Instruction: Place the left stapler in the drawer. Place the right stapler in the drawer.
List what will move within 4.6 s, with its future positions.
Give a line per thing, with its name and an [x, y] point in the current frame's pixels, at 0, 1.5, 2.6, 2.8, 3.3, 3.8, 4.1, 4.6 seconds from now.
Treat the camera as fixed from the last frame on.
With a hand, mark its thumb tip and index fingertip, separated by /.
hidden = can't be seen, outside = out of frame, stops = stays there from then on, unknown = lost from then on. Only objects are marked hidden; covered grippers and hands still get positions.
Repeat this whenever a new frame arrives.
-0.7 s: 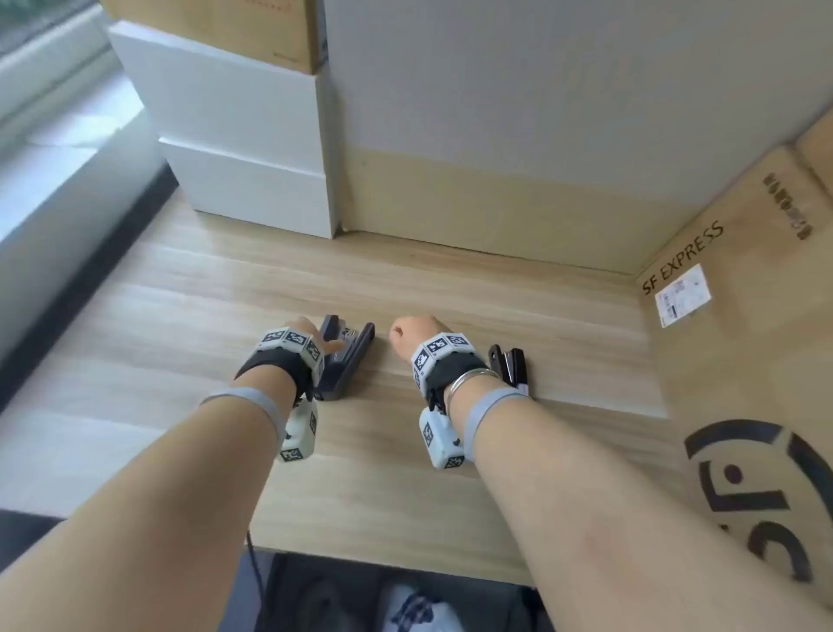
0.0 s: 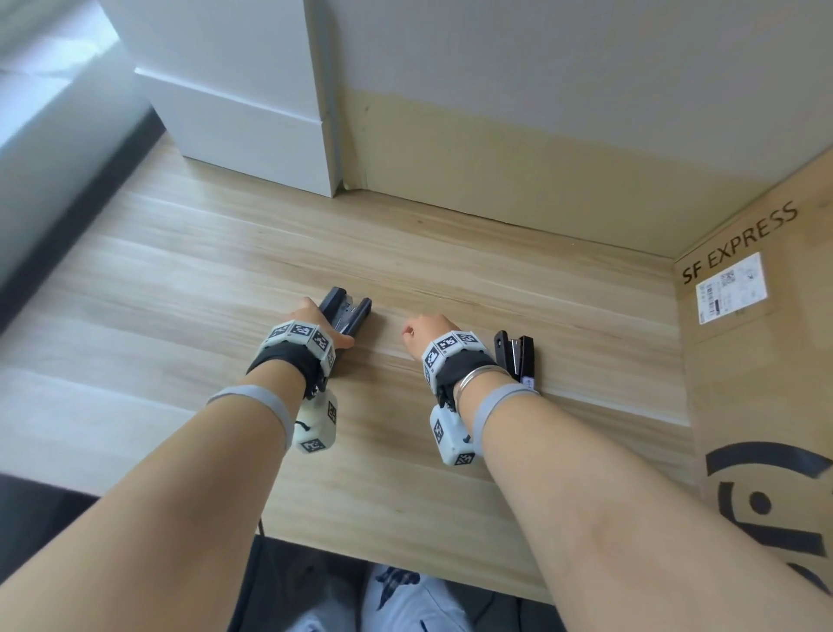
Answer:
dark gray stapler: [341, 319] outside [111, 549] [112, 552] [85, 574] stops
left hand: [349, 344]/[312, 320] outside [112, 571]/[94, 549] [116, 576]/[96, 559] [34, 542]/[35, 531] [165, 426]/[165, 416] [278, 383]/[280, 373] [330, 361]/[332, 357]
right hand: [413, 331]/[408, 343] [162, 448]/[161, 423] [144, 446]/[145, 410] [144, 448]/[146, 414] [152, 452]/[149, 420] [280, 399]/[283, 374] [445, 371]/[447, 346] [505, 366]/[529, 347]

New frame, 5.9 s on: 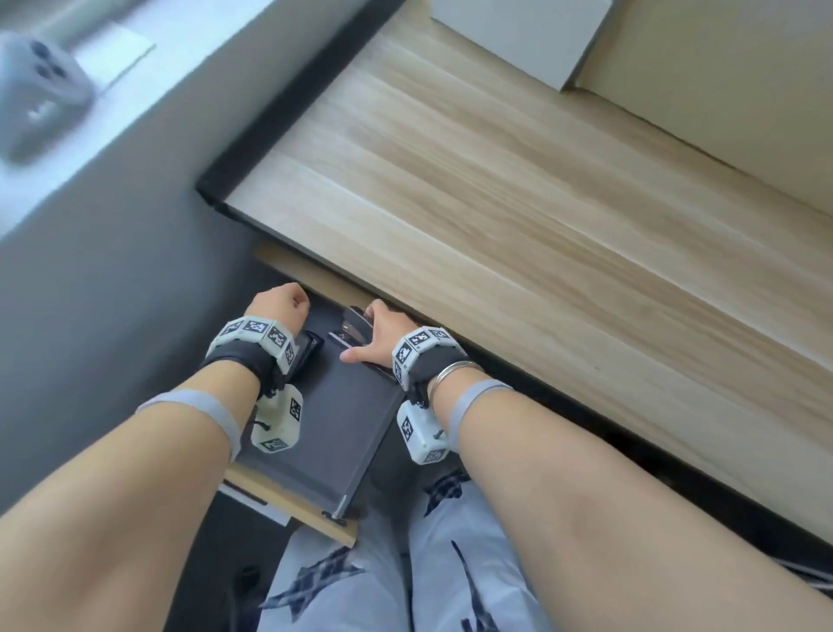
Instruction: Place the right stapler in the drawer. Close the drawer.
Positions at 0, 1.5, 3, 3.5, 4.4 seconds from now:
small black stapler: [358, 334] [349, 380] [370, 345] hidden hidden
gray drawer with wooden front: [319, 424] [319, 424] [331, 368] [339, 342] [348, 347]
left hand: [297, 302]/[306, 305] [269, 382]/[280, 383] [280, 426]/[270, 426] [311, 361]/[315, 358] [362, 327]/[343, 333]
right hand: [342, 355]/[369, 320] [353, 376]/[368, 369] [424, 268]/[422, 277] [444, 263]/[439, 270] [444, 259]/[441, 267]

